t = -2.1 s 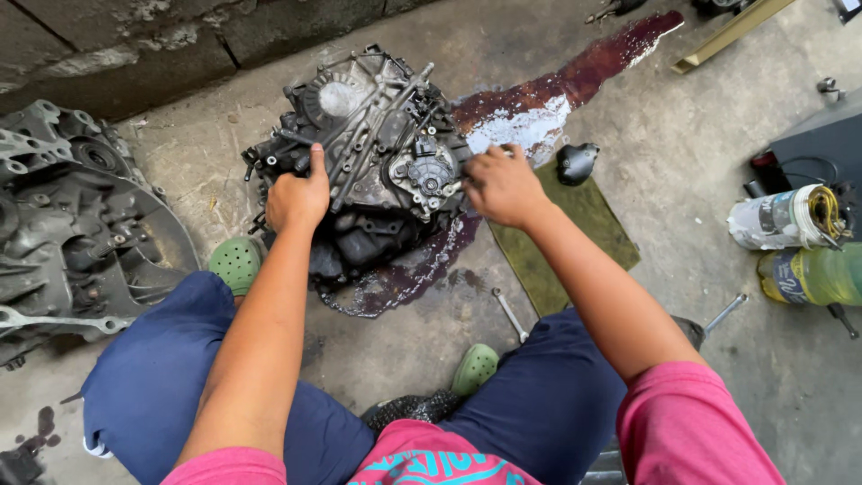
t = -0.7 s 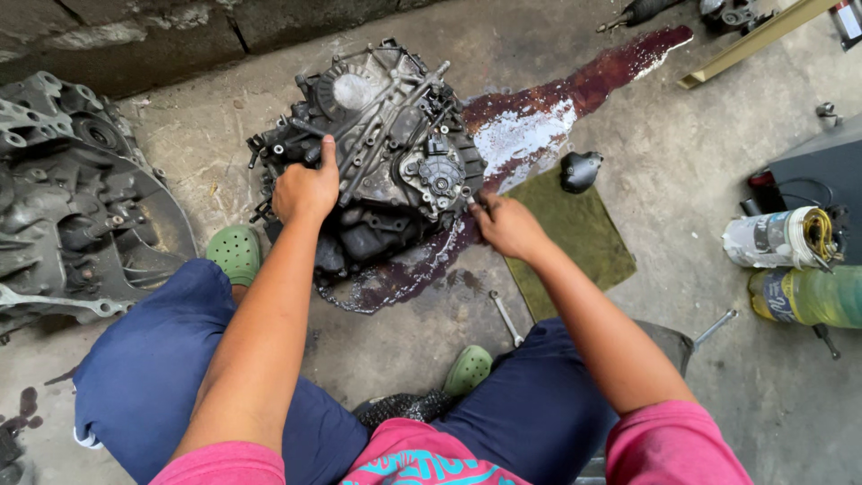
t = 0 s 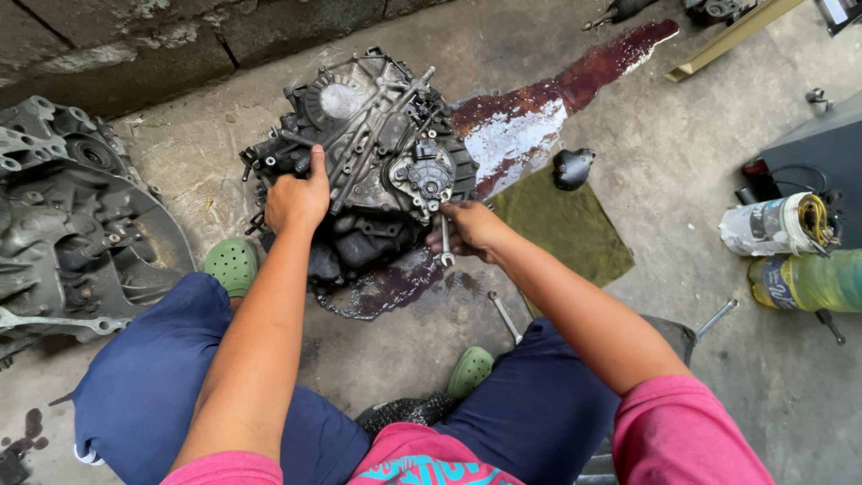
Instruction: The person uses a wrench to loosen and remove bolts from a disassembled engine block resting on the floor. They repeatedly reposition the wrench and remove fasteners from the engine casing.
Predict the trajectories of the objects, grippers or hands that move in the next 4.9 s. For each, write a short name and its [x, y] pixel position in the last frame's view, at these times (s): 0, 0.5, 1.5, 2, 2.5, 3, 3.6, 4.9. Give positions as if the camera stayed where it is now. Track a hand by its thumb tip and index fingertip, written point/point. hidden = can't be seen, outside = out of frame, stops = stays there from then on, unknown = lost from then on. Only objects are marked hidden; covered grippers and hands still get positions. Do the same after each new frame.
small silver combination wrench: [444, 233] [462, 201] [432, 226] [462, 197] [455, 242] [438, 227] [468, 197] [463, 195]
right hand: [446, 203]/[439, 221] [456, 206]/[459, 215] [444, 203]/[431, 215] [457, 203]/[465, 196] [454, 214]/[445, 222] [446, 200]/[433, 218] [467, 202]/[472, 192] [444, 203]/[462, 194]

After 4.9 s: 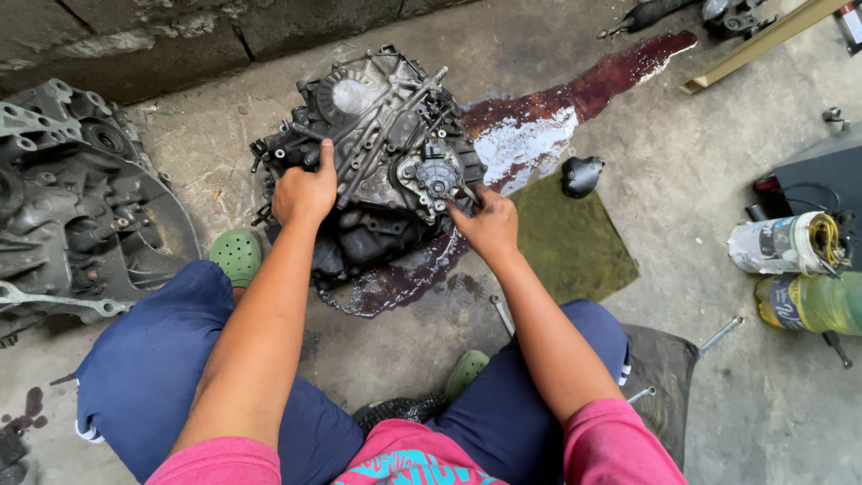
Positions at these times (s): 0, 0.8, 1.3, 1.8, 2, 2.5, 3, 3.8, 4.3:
small silver combination wrench: [470, 197] [469, 200] [465, 205] [473, 204] [480, 202] [467, 203] [452, 234] [474, 194] [471, 192]
right hand: [450, 204]/[469, 196] [449, 203]/[461, 192] [450, 201]/[460, 195] [456, 208]/[468, 200] [457, 207]/[475, 206] [451, 204]/[460, 194] [456, 219]/[448, 222] [476, 201]/[483, 187] [483, 196]/[485, 185]

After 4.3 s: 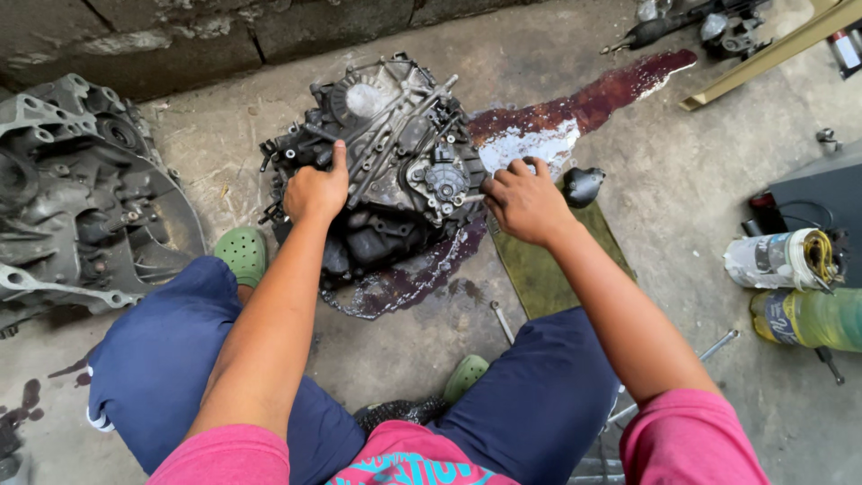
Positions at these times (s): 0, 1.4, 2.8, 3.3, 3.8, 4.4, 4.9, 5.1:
small silver combination wrench: [477, 198] [448, 232] [484, 211] [451, 237] [473, 195] [462, 235] [480, 198] [492, 186]
right hand: [488, 202]/[490, 191] [457, 217]/[449, 218] [474, 209]/[478, 206] [461, 208]/[451, 219] [479, 200]/[482, 192] [463, 213]/[454, 220] [481, 206]/[484, 195] [485, 196]/[488, 185]

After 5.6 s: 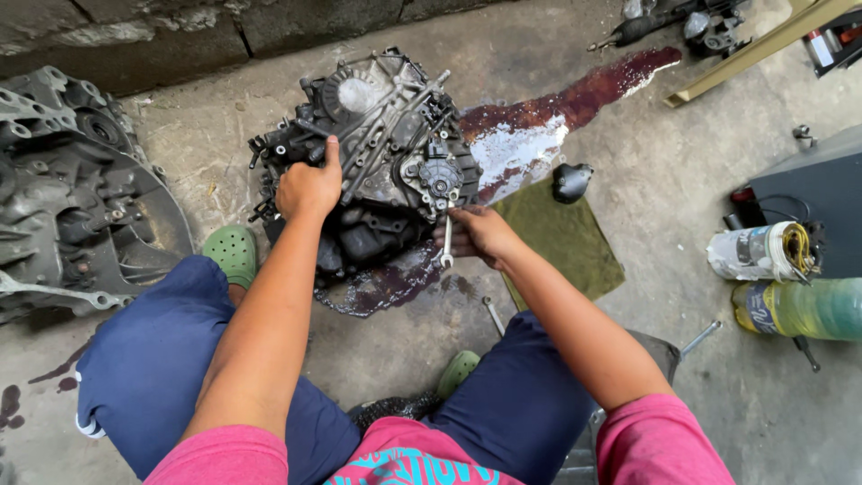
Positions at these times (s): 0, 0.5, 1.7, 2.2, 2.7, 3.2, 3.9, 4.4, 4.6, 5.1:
small silver combination wrench: [448, 236] [473, 192] [470, 200] [471, 202] [475, 202] stops
right hand: [454, 209]/[446, 215] [474, 203]/[479, 190] [448, 203]/[463, 196] [448, 202]/[460, 198] [449, 201]/[464, 201] [449, 200]/[464, 201] [447, 201]/[465, 209] [448, 201]/[467, 205] stops

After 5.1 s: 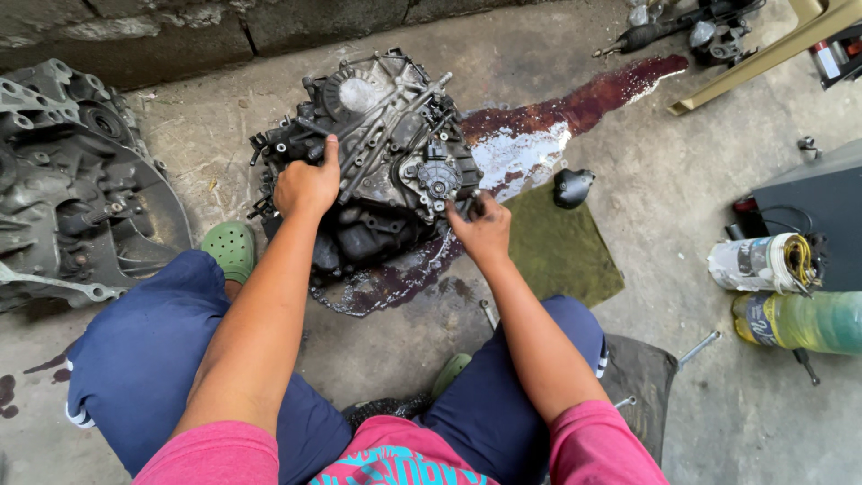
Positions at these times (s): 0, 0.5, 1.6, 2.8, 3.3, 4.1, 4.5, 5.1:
small silver combination wrench: [477, 205] [476, 205] [474, 205] [472, 204] [471, 204] [471, 204] [472, 203] [496, 191]
right hand: [449, 204]/[463, 204] [450, 204]/[463, 203] [447, 203]/[466, 208] [449, 205]/[463, 202] [447, 204]/[464, 203] [447, 202]/[459, 199] [446, 203]/[460, 201] [479, 193]/[479, 192]

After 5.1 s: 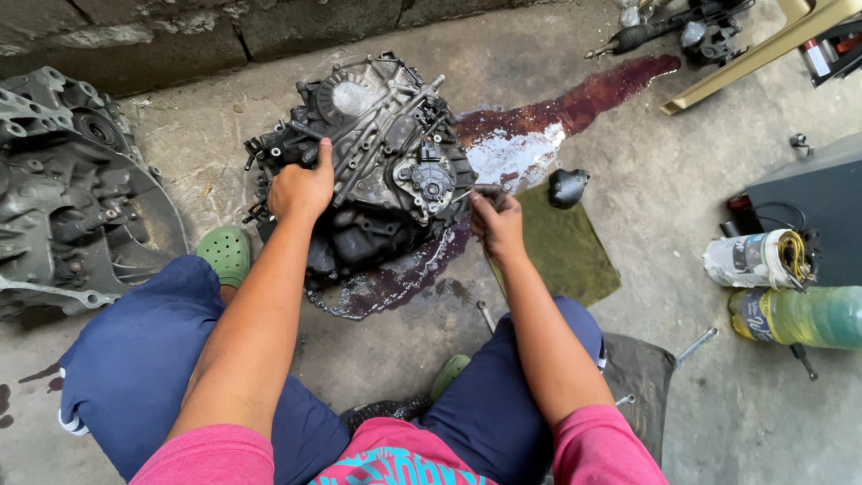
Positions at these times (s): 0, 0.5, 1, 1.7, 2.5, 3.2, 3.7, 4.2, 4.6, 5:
small silver combination wrench: [490, 191] [538, 209] [508, 236] [499, 238] [548, 205] [375, 196] [365, 189] [365, 182] [362, 169] [368, 166]
steel bolt: [462, 195] [512, 208] [493, 232] stops
left hand: [329, 138]/[305, 182] [325, 141]/[298, 184] [306, 158]/[286, 197] [298, 158]/[275, 202] [322, 142]/[293, 185] [333, 133]/[307, 176] [341, 153]/[295, 152] [354, 184]/[341, 182] [355, 158]/[338, 153] [357, 156]/[339, 154]
right hand: [474, 194]/[474, 193] [512, 198]/[515, 202] [491, 230]/[503, 231] [487, 235]/[498, 232] [556, 179]/[546, 179] [397, 175]/[383, 172] [393, 170]/[387, 172] [393, 167]/[387, 167] [386, 165]/[379, 168] [390, 165]/[379, 164]

